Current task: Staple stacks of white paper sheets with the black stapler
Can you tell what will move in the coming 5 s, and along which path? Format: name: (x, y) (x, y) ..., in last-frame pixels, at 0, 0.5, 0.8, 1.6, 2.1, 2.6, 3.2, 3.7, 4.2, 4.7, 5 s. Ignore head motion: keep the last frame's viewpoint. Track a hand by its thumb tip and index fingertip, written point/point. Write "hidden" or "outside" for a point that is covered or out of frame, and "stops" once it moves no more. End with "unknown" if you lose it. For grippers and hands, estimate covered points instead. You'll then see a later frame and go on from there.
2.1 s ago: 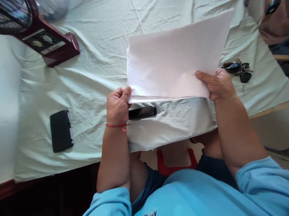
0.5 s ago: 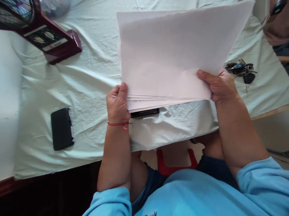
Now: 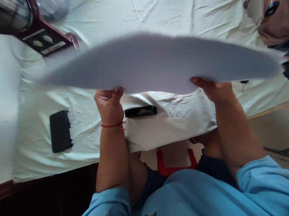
stack of white paper sheets: (160, 65) (155, 69) (157, 64) (162, 72) (166, 46) (171, 45) (173, 52) (182, 67) (189, 70) (191, 73) (191, 73)
left hand: (124, 85)/(115, 87) (108, 76)/(117, 82) (119, 80)/(118, 81) (128, 88)/(119, 86) (120, 79)/(123, 94) (133, 84)/(129, 101) (139, 86)/(131, 98) (145, 100)/(140, 91) (142, 97)/(141, 93) (138, 88)/(138, 94) (143, 92)/(145, 94)
right hand: (189, 80)/(199, 70) (187, 79)/(194, 64) (185, 76)/(191, 70) (183, 84)/(194, 70) (192, 71)/(194, 71) (192, 71)/(199, 67) (192, 72)/(200, 66) (195, 77)/(201, 74) (199, 78)/(206, 75) (202, 81)/(208, 79) (201, 80)/(209, 79)

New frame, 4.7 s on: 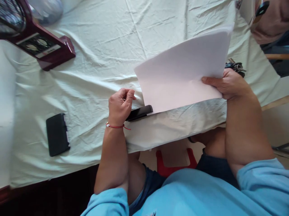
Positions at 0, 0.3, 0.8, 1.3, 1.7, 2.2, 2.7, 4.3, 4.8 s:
stack of white paper sheets: (186, 73) (186, 73) (186, 74) (187, 58) (179, 58) (178, 56) (179, 54) (159, 67) (161, 91)
left hand: (134, 90)/(135, 95) (140, 93)/(141, 95) (137, 97)/(140, 87) (140, 91)/(135, 97) (139, 91)/(131, 98) (138, 88)/(130, 101) (127, 83)/(129, 96) (121, 86)/(115, 87) (117, 89)/(120, 86)
right hand: (197, 81)/(203, 79) (196, 80)/(204, 79) (197, 79)/(205, 78) (197, 72)/(206, 65) (195, 72)/(200, 66) (196, 67)/(202, 63) (196, 68)/(204, 63) (184, 78)/(191, 74) (182, 80)/(183, 79)

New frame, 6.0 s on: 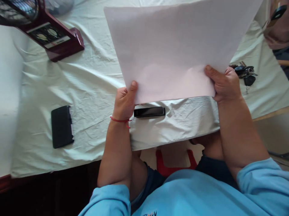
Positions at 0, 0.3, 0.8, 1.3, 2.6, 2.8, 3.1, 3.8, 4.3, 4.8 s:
stack of white paper sheets: (176, 53) (177, 51) (182, 44) (186, 60) (196, 71) (197, 71) (197, 71) (193, 61) (188, 60) (186, 59)
black stapler: (150, 112) (150, 112) (150, 112) (150, 112) (142, 105) (143, 105) (144, 106) (148, 116) stops
left hand: (139, 76)/(138, 94) (149, 82)/(141, 96) (154, 87)/(138, 102) (149, 84)/(139, 98) (147, 109)/(144, 104) (147, 105)/(145, 102) (150, 105)/(146, 103) (153, 115)/(148, 117) (147, 95)/(141, 98) (148, 96)/(138, 101)
right hand: (201, 67)/(206, 66) (203, 67)/(206, 64) (210, 67)/(213, 65) (200, 75)/(207, 71) (206, 82)/(211, 76) (208, 82)/(212, 77) (208, 82)/(212, 77) (205, 79)/(212, 71) (203, 77)/(209, 69) (202, 71)/(207, 67)

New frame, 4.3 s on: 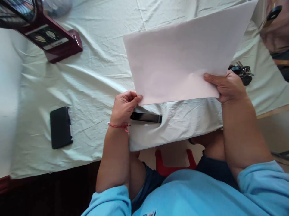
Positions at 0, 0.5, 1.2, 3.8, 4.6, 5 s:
stack of white paper sheets: (184, 61) (183, 60) (183, 61) (176, 70) (164, 54) (165, 58)
left hand: (145, 96)/(139, 99) (146, 97)/(135, 102) (135, 84)/(129, 96) unknown
right hand: (199, 77)/(205, 69) (198, 72)/(204, 68) (196, 72)/(202, 69) (187, 88)/(195, 78) (196, 76)/(200, 70) (194, 76)/(201, 71)

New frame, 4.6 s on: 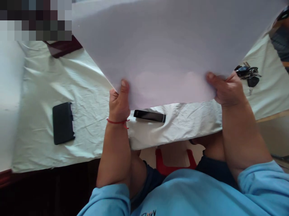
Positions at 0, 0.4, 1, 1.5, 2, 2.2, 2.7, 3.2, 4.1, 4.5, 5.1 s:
stack of white paper sheets: (172, 51) (172, 55) (175, 53) (180, 44) (195, 55) (199, 55) (193, 63) (195, 68) (191, 72) (191, 69) (188, 56)
black stapler: (150, 116) (150, 116) (150, 116) (150, 116) (150, 116) (150, 116) (143, 109) (140, 106) (142, 106) (144, 115) (144, 114)
left hand: (122, 78)/(128, 79) (135, 78)/(139, 86) (144, 87)/(142, 86) (152, 89)/(143, 96) (144, 88)/(139, 90) (160, 117)/(156, 108) (148, 114)/(149, 107) (146, 109)/(147, 103) (148, 106)/(143, 107) (150, 108)/(144, 111) (145, 97)/(138, 101)
right hand: (203, 75)/(207, 69) (201, 75)/(208, 70) (203, 73)/(210, 68) (208, 71)/(216, 69) (206, 72)/(215, 71) (209, 72)/(218, 71) (203, 78)/(209, 76) (208, 80)/(213, 77) (205, 83)/(208, 79) (203, 78)/(209, 76) (206, 70)/(211, 70)

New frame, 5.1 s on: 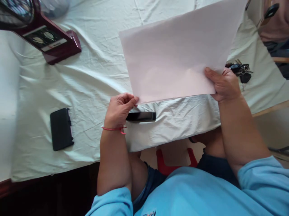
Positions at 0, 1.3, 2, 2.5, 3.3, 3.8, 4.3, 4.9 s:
stack of white paper sheets: (181, 57) (174, 59) (176, 51) (170, 44) (164, 72) (165, 74) (163, 85) (165, 54)
left hand: (141, 99)/(134, 103) (134, 88)/(126, 97) (129, 87)/(126, 102) (130, 89)/(124, 92) (120, 87)/(121, 90) (122, 87)/(123, 88) (129, 89)/(125, 91) (121, 83)/(125, 96)
right hand: (199, 70)/(204, 69) (196, 69)/(198, 68) (197, 68)/(201, 65) (197, 74)/(203, 64) (189, 82)/(199, 70) (185, 87)/(195, 73) (185, 87)/(193, 85) (193, 76)/(202, 70)

